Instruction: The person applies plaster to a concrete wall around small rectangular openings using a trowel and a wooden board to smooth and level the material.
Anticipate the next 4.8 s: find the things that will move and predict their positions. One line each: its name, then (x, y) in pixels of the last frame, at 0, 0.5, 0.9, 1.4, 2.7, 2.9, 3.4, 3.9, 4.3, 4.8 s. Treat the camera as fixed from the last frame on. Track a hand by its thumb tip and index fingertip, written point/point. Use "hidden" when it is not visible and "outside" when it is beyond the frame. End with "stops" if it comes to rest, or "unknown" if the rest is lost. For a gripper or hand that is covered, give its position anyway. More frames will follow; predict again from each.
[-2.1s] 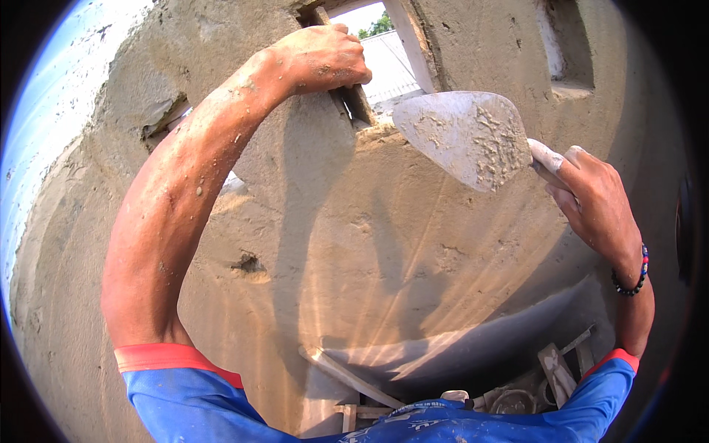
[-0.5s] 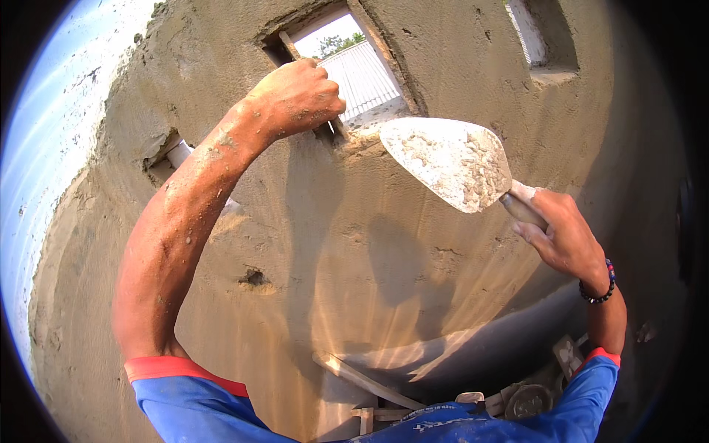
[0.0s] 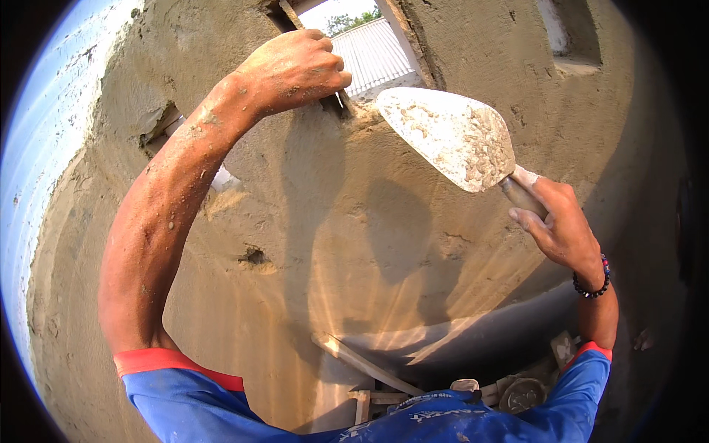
pointed metal trowel with wooden handle: (465, 145) (463, 138) (478, 142) (488, 155) (481, 144) (484, 135) (493, 112) (510, 128) (490, 118) (394, 111)
mortar-stained wooden board with nail: (319, 66) (319, 65) (317, 60) (323, 71) (330, 70) (335, 72) (348, 73) (347, 72) (345, 69) (320, 63)
left hand: (323, 82)/(322, 77) (329, 73)/(332, 66) (332, 52)/(318, 27) (301, 22)/(268, 7) (323, 33)/(319, 40) (320, 25)/(310, 27) (332, 20)/(317, 24) (326, 60)/(320, 53) (317, 33)/(322, 44) (316, 15)/(313, 17)
right hand: (518, 214)/(510, 167) (510, 214)/(506, 168) (513, 223)/(514, 179) (523, 229)/(524, 188) (508, 226)/(508, 186) (510, 224)/(511, 184) (500, 213)/(506, 169) (507, 219)/(516, 179) (507, 220)/(509, 172) (539, 191)/(490, 133)

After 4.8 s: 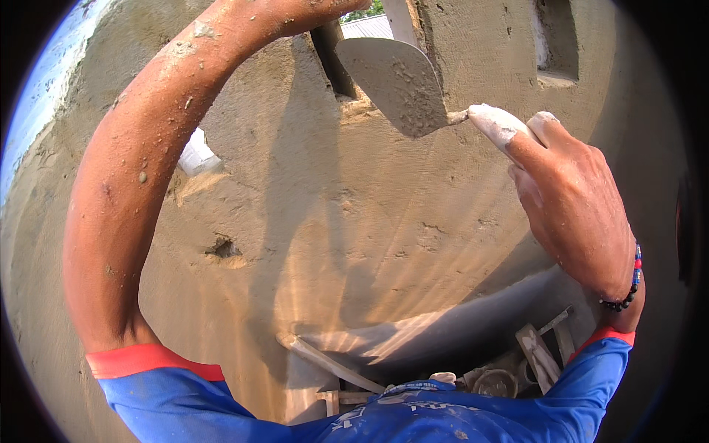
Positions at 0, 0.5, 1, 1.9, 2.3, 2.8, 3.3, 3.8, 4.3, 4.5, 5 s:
pointed metal trowel with wooden handle: (410, 94) (343, 70) (342, 59) (373, 127) (278, 243) (255, 282) (249, 285) (252, 283) (251, 283) (257, 283) (251, 296)
mortar-stained wooden board with nail: (330, 44) (337, 43) (345, 41) (319, 19) (319, 19) (334, 35) stops
left hand: outside/(334, 0) (326, 21)/(318, 22) (323, 15)/(312, 14) (389, 285)/(382, 211) (317, 240)/(337, 237) (297, 267)/(313, 264) (295, 279)/(308, 273) (299, 283)/(311, 277) (300, 287)/(312, 279) (307, 288)/(318, 282) (307, 304)/(318, 294)
right hand: (533, 173)/(496, 121) (425, 88)/(409, 84) (418, 49)/(398, 46) (498, 238)/(468, 167) (383, 226)/(377, 184) (343, 57)/(349, 56) (344, 58)/(351, 61) (342, 50)/(353, 53) (341, 51)/(356, 53) (336, 48)/(350, 44) (343, 52)/(355, 51)

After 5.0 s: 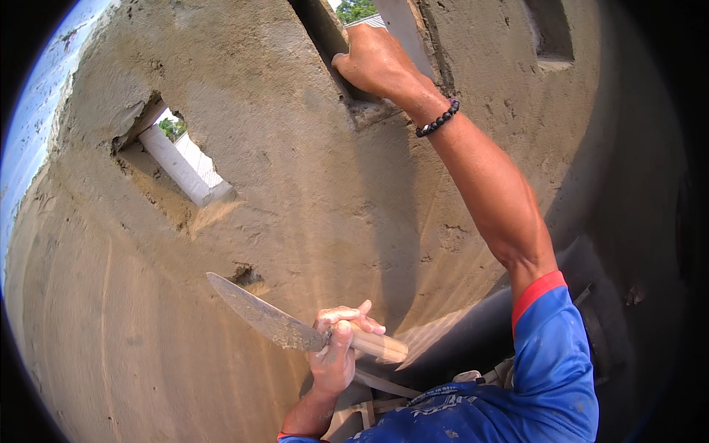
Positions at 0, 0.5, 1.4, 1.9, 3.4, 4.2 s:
pointed metal trowel with wooden handle: (285, 326) (287, 332) (287, 339) (291, 340) (269, 354) (300, 333)
mortar-stained wooden board with nail: (335, 43) (335, 45) (350, 53) (348, 61) (374, 33) (361, 41)
left hand: (345, 326)/(355, 314) (351, 330)/(360, 319) (345, 344)/(356, 329) (344, 351)/(354, 337) (296, 369)/(304, 361) (329, 358)/(337, 347)
right hand: (343, 61)/(355, 58) (339, 59)/(354, 57) (353, 49)/(359, 53) (352, 51)/(362, 46) (378, 45)/(379, 43) (362, 53)/(365, 47)

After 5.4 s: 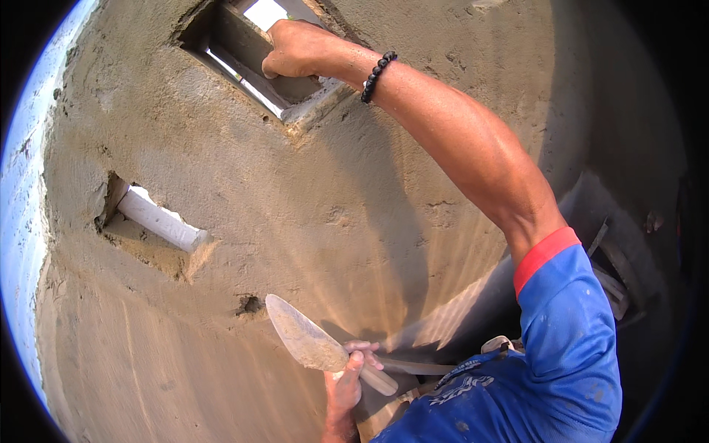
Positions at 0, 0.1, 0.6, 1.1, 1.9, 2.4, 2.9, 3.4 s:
pointed metal trowel with wooden handle: (317, 344) (319, 340) (328, 334) (321, 347) (362, 313) (340, 319) (333, 299) (377, 299)
mortar-stained wooden board with nail: (260, 53) (259, 54) (254, 57) (251, 60) (280, 44) (391, 130) (425, 273) (424, 297)
left hand: (359, 355)/(364, 346) (363, 352)/(370, 341) (370, 347)/(381, 338) (363, 359)/(373, 351) (396, 340)/(407, 330) (383, 334)/(389, 325) (374, 319)/(384, 283) (414, 330)/(408, 307)
right hand: (275, 71)/(287, 63) (276, 69)/(286, 61) (276, 74)/(284, 67) (277, 68)/(283, 61) (284, 50)/(301, 47) (440, 155)/(420, 109) (458, 283)/(439, 244) (441, 298)/(435, 280)

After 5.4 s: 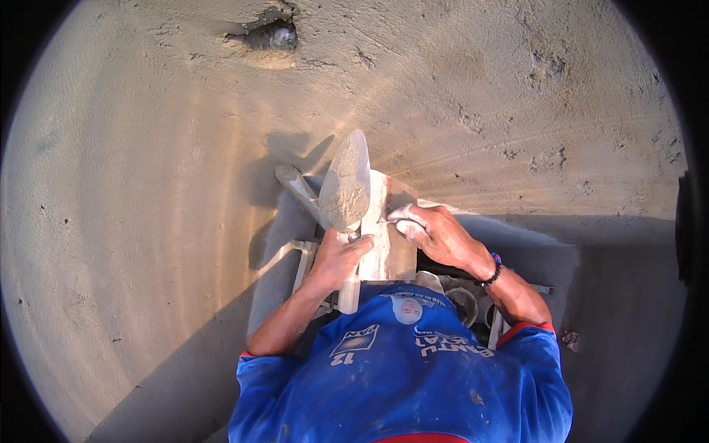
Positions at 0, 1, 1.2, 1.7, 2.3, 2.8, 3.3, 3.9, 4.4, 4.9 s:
pointed metal trowel with wooden handle: (347, 199) (300, 248) (300, 249) (363, 179) (344, 192) (368, 155) (346, 207) (356, 200) (405, 212) (495, 179)
mortar-stained wooden board with nail: (388, 229) (327, 230) (330, 228) (345, 224) (369, 229) (361, 223) (374, 232) (378, 241) (400, 244) hidden
left hand: (368, 239)/(370, 221) (322, 247)/(339, 247) (328, 243)/(337, 241) (337, 248)/(317, 232) (346, 229)/(342, 227) (340, 233)/(338, 233) (348, 235)/(348, 235) (362, 251)/(364, 251) (388, 247)/(388, 254) (397, 221)/(396, 208)
right hand: (406, 228)/(405, 219) (363, 243)/(366, 221) (360, 274)/(354, 248) (385, 235)/(384, 223) (382, 236)/(388, 224) (389, 225)/(391, 214) (384, 238)/(390, 226) (384, 228)/(394, 219) (428, 249)/(435, 241) (498, 253)/(500, 223)

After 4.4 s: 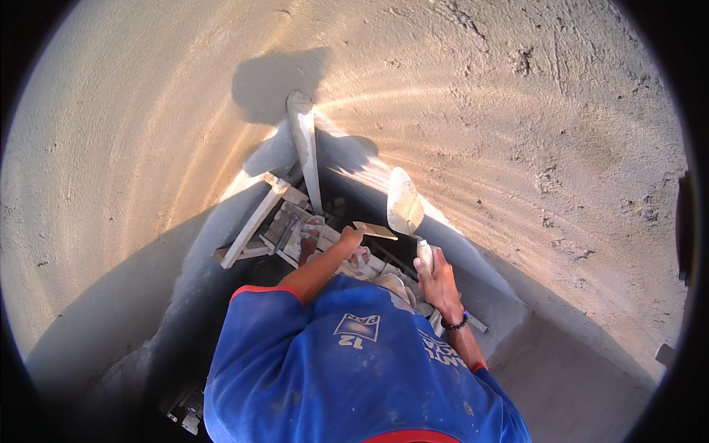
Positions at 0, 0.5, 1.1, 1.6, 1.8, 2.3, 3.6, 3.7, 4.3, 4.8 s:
pointed metal trowel with wooden handle: (405, 210) (523, 238) (634, 377) hidden hidden hidden hidden hidden hidden hidden
left hand: (361, 228)/(358, 234) (395, 217)/(397, 202) unknown
right hand: (415, 260)/(422, 252) (493, 306)/(503, 277) (588, 401)/(606, 377) unknown

